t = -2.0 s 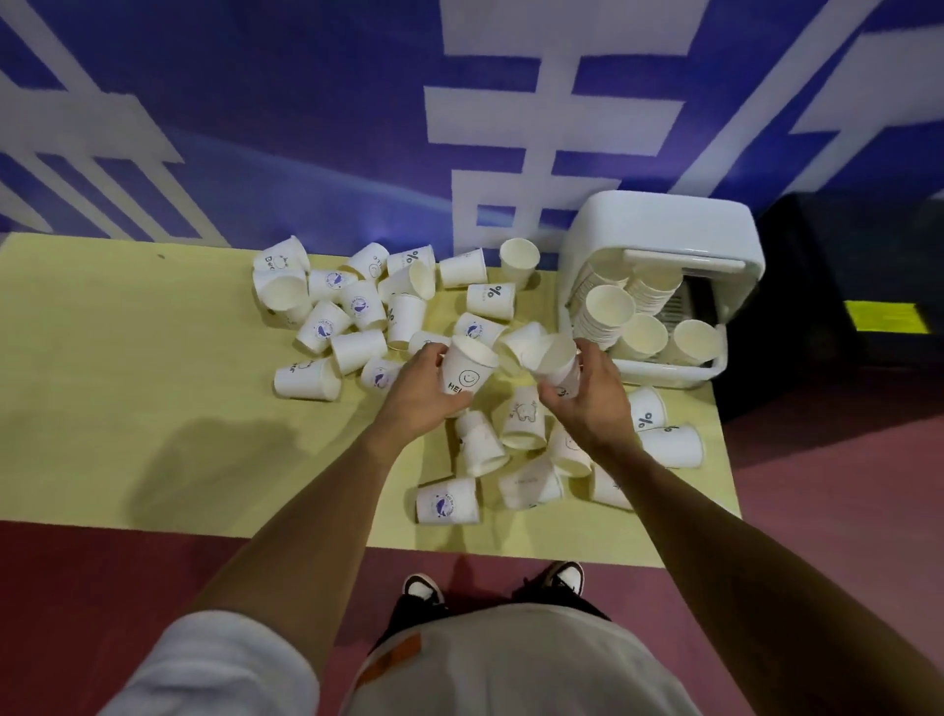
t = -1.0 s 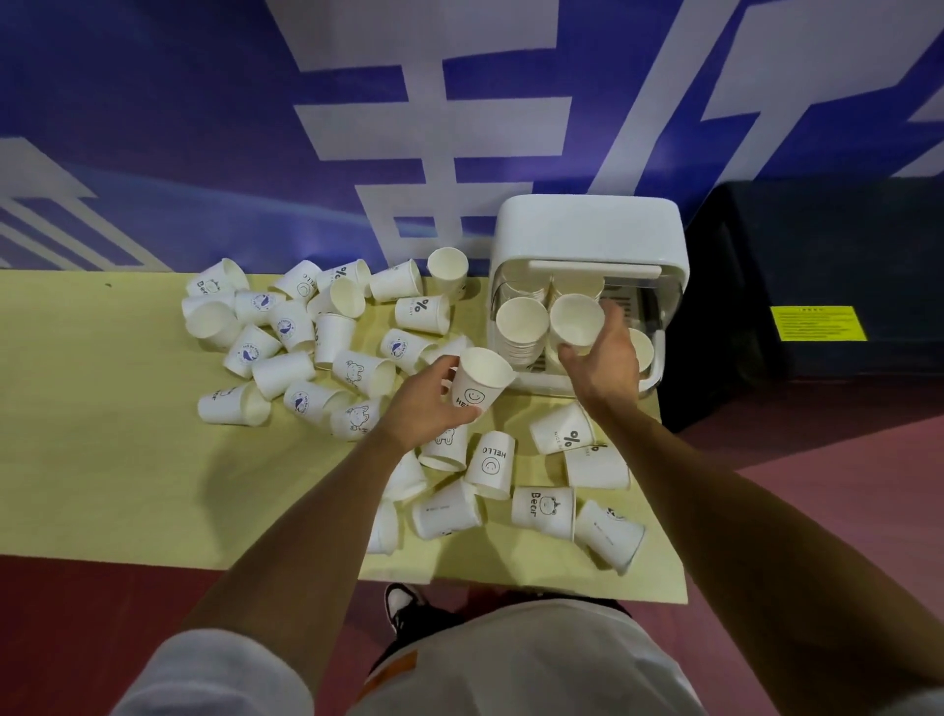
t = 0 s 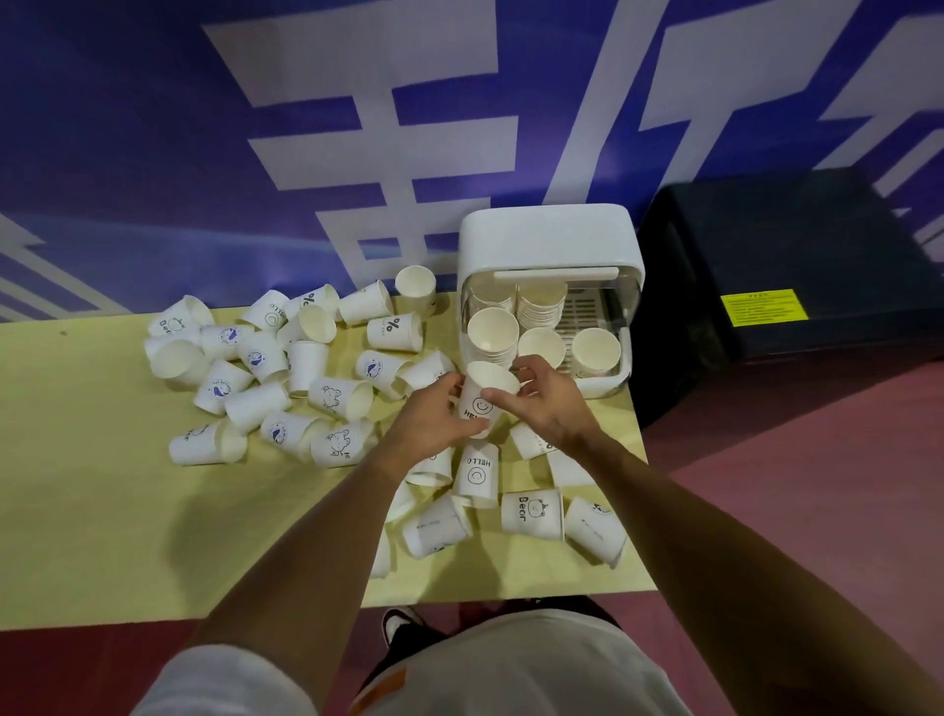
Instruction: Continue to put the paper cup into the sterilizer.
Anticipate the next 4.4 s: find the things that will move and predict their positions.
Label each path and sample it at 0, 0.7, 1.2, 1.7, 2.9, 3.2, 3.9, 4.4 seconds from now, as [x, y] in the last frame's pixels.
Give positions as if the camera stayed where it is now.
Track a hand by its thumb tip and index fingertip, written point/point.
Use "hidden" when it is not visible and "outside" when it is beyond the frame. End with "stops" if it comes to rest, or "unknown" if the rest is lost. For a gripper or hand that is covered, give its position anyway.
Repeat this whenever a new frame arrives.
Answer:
white paper cup with HELLO smiley: [487, 394] [547, 336] [541, 346] stops
white paper cup with small dark print: [207, 443] [207, 443] [207, 443] [207, 443] [219, 442] [229, 441] [232, 447] [239, 414]
white paper cup with blue logo: [291, 433] [291, 433] [291, 433] [291, 433] [291, 433] [285, 430] [262, 412] [305, 394]
left hand: [489, 421]/[473, 385] [479, 408]/[464, 376] [475, 410]/[458, 380] [434, 423]/[419, 393] [208, 458]/[200, 423] [202, 457]/[208, 418] [217, 466]/[197, 438] [227, 433]/[200, 413]
right hand: [486, 391]/[513, 366] [535, 344]/[572, 305] [531, 363]/[561, 324] [492, 395]/[502, 371] [286, 454]/[304, 420] [281, 446]/[298, 414] [259, 437]/[284, 401] [300, 418]/[332, 376]

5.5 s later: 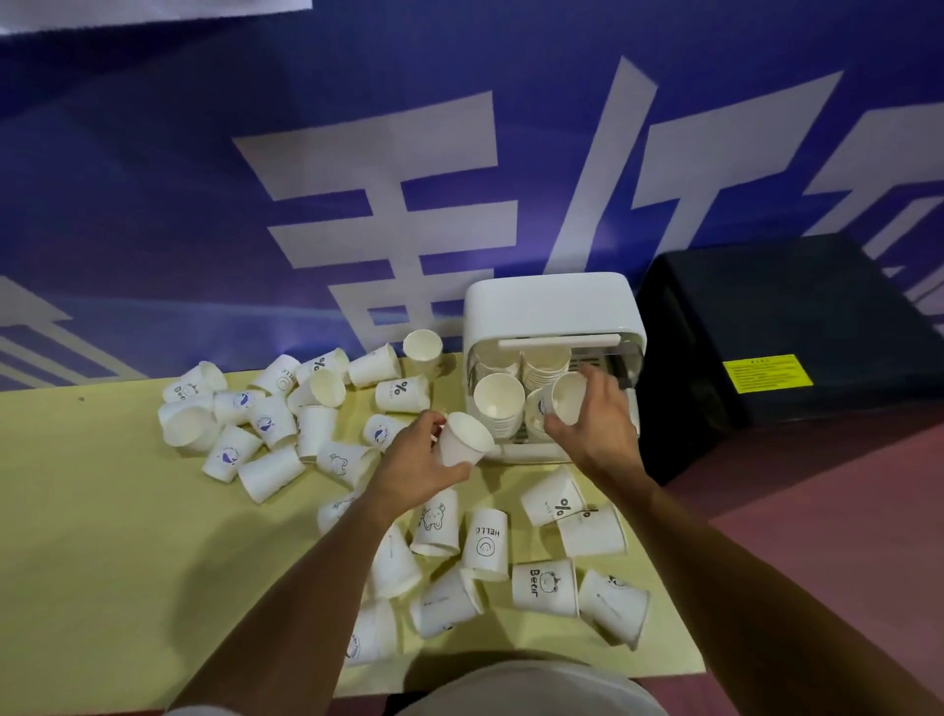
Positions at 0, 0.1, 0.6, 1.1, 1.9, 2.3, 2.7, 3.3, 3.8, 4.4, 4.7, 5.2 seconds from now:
white paper cup with small dark print: [463, 441] [456, 442] [463, 443] [491, 455] [567, 389] [556, 389] [556, 404] [549, 407] [549, 407] [549, 407] hidden hidden
white paper cup with blue logo: [566, 399] [561, 398] [546, 404] [543, 408] [543, 408] hidden hidden hidden hidden hidden hidden hidden
left hand: [471, 466]/[447, 422] [464, 467]/[443, 428] [470, 469]/[449, 430] [504, 468]/[480, 437] [489, 466]/[481, 446] [475, 455]/[467, 436] [474, 458]/[466, 438] [430, 464]/[424, 444] [328, 493]/[320, 473] [198, 509]/[190, 492] [179, 496]/[174, 480] [195, 470]/[174, 452]
right hand: [546, 411]/[581, 372] [543, 411]/[576, 372] [540, 425]/[566, 382] [501, 446]/[525, 413] [549, 393]/[584, 365] [540, 403]/[574, 364] [546, 427]/[574, 384] [502, 436]/[513, 409] [394, 467]/[404, 434] [258, 481]/[270, 450] [229, 487]/[244, 457] [231, 477]/[250, 445]

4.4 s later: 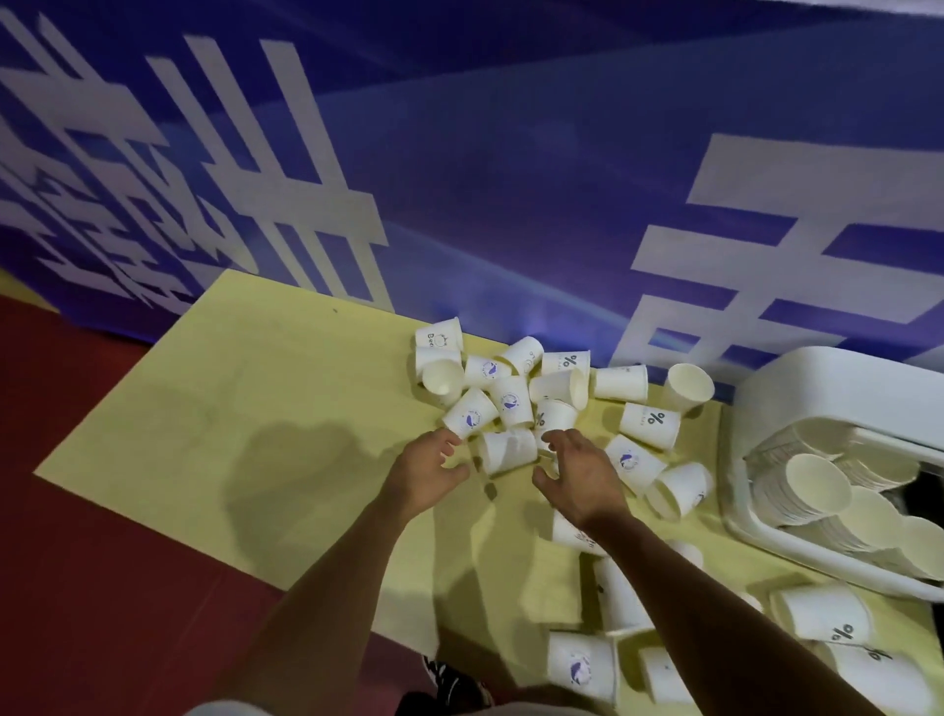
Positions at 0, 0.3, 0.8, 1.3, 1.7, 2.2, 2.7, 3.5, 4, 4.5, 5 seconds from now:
plain-sided white paper cup: [507, 450] [507, 450] [492, 448] [493, 460] [503, 435] [596, 460] [800, 532] [926, 498] [866, 505] hidden hidden
white paper cup: [443, 381] [443, 381] [443, 381] [443, 376] [433, 388] [512, 423] [742, 521] [919, 479] [889, 481] outside outside
left hand: [466, 469]/[458, 447] [436, 443]/[429, 425] [441, 420]/[417, 394] [456, 393]/[437, 367] [449, 405]/[425, 379] [528, 446]/[503, 409] [753, 546]/[716, 485] [914, 502]/[879, 438] [874, 505]/[835, 441] [941, 493]/[896, 428] [863, 510]/[827, 455]
right hand: [535, 468]/[545, 439] [490, 456]/[502, 431] [481, 444]/[495, 417] [488, 475]/[491, 435] [485, 451]/[517, 417] [579, 480]/[622, 443] [807, 562]/[852, 516] [927, 522]/outside [860, 528]/[921, 504] [893, 495]/[927, 454] [907, 519]/outside

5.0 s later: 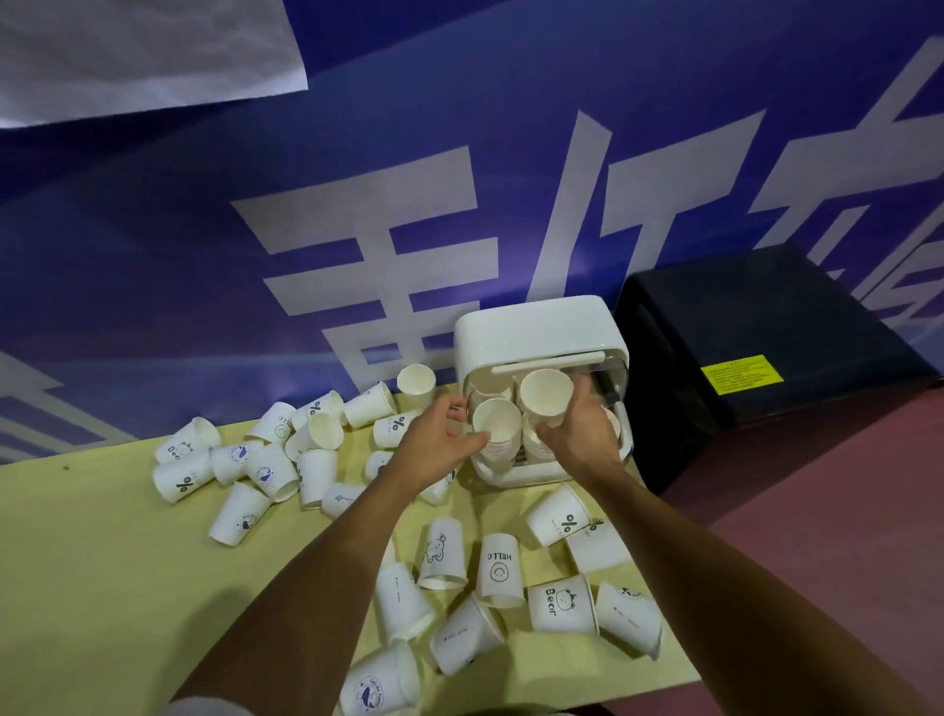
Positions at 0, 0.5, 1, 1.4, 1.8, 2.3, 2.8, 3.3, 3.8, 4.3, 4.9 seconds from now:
white paper cup: [544, 400] [535, 415] [525, 431] hidden hidden hidden hidden hidden hidden hidden hidden
white paper cup with percent sign: [183, 477] [183, 477] [183, 477] [183, 477] [183, 477] [194, 463] [182, 453] [117, 393] [205, 403] [361, 417] [517, 387]
white paper cup with blue logo: [236, 459] [236, 459] [236, 459] [236, 459] [236, 459] [220, 464] [206, 448] [184, 382] [290, 381] [448, 384] [575, 376]
left hand: [491, 432]/[469, 401] [431, 451]/[409, 426] [209, 470]/[182, 444] [77, 471]/[57, 438] [125, 478]/[119, 443] [191, 463]/[193, 444] [177, 462]/[179, 433] [125, 401]/[119, 365] [219, 406]/[206, 364] [375, 417]/[364, 373] [511, 408]/[482, 371]
right hand: [536, 421]/[567, 386] [488, 434]/[500, 384] [255, 448]/[264, 397] [123, 443]/[143, 390] [150, 466]/[163, 423] [205, 471]/[208, 440] [175, 461]/[194, 430] [155, 400]/[176, 350] [269, 405]/[281, 339] [438, 415]/[451, 350] [564, 401]/[585, 344]

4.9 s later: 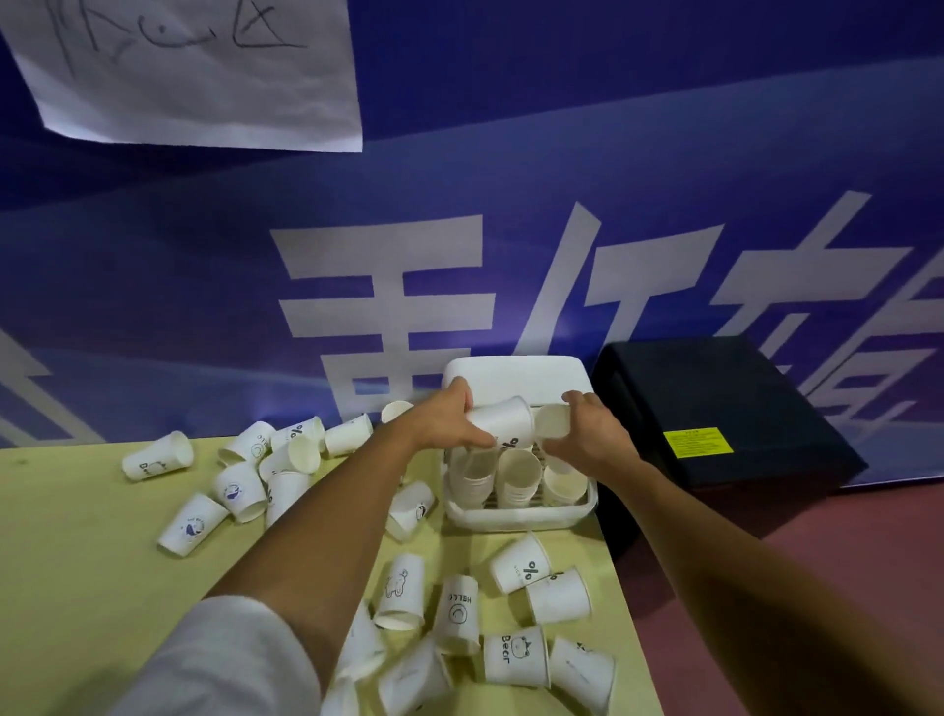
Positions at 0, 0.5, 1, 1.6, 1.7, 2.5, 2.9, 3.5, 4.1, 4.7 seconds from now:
white paper cup with percent sign: [501, 424] [493, 441] [455, 438] [493, 438] [502, 441] [518, 462] [520, 462] [523, 463] [523, 463] hidden
white paper cup with blue logo: [553, 424] [537, 431] [516, 445] hidden hidden hidden hidden hidden hidden hidden
white paper cup with blue logo: [192, 526] [192, 526] [192, 526] [192, 526] [192, 526] [192, 526] [192, 526] [192, 522] [192, 518] [221, 519]
left hand: [493, 444]/[470, 407] [494, 476]/[484, 421] [459, 475]/[448, 424] [500, 477]/[486, 431] [506, 479]/[494, 435] [483, 477]/[474, 442] [409, 476]/[402, 449] [234, 534]/[220, 514] [171, 543]/[158, 516] [198, 531]/[183, 501]
right hand: [541, 444]/[565, 395] [540, 446]/[549, 400] [517, 464]/[525, 415] [495, 458]/[507, 423] [499, 454]/[512, 422] [515, 468]/[531, 420] [442, 473]/[454, 426] [271, 522]/[282, 464] [212, 523]/[233, 481] [220, 489]/[228, 450]

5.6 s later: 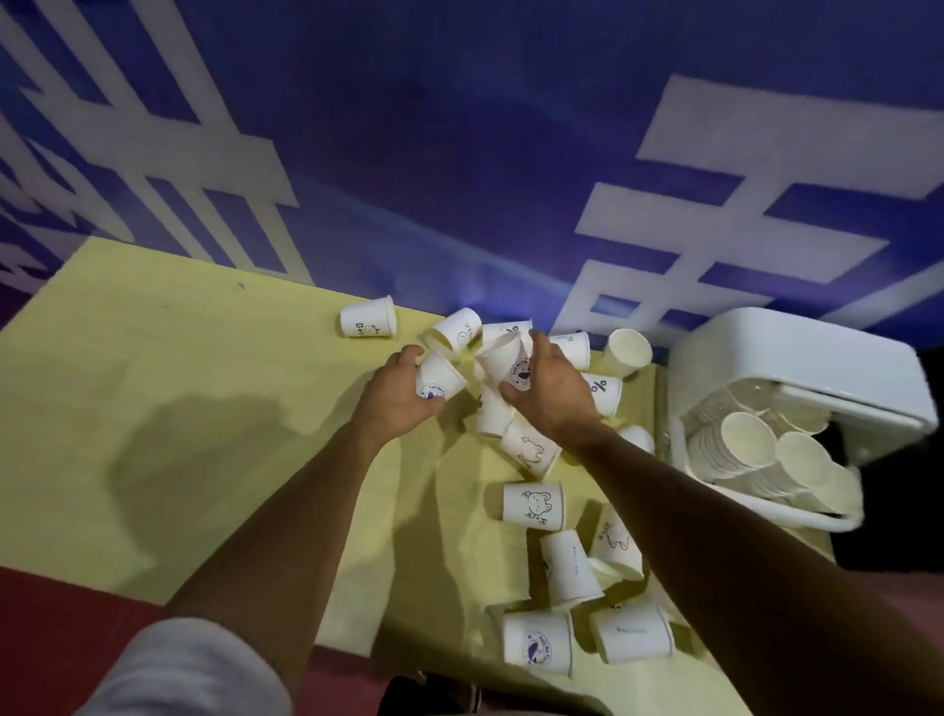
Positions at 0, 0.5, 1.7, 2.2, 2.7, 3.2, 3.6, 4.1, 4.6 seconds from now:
white paper cup with blue logo: [438, 378] [625, 393] [815, 443] [817, 454] [886, 478] [845, 473] [840, 484] stops
white paper cup with blue logo: [507, 362] [713, 409] [857, 474] hidden hidden hidden hidden hidden hidden
left hand: [444, 401]/[420, 355] [650, 437]/[618, 377] [875, 491]/[854, 422] [885, 506]/[855, 438] [873, 518]/[847, 451] [826, 509]/[802, 455] [824, 500]/[805, 448] [762, 494]/[729, 446] [523, 439]/[503, 395]
right hand: [505, 382]/[533, 336] [718, 444]/[748, 390] [872, 504]/[901, 475] [925, 484]/[905, 460] outside [883, 496]/[915, 472] [888, 493]/[907, 461] [795, 484]/[793, 442] [590, 438]/[602, 400]

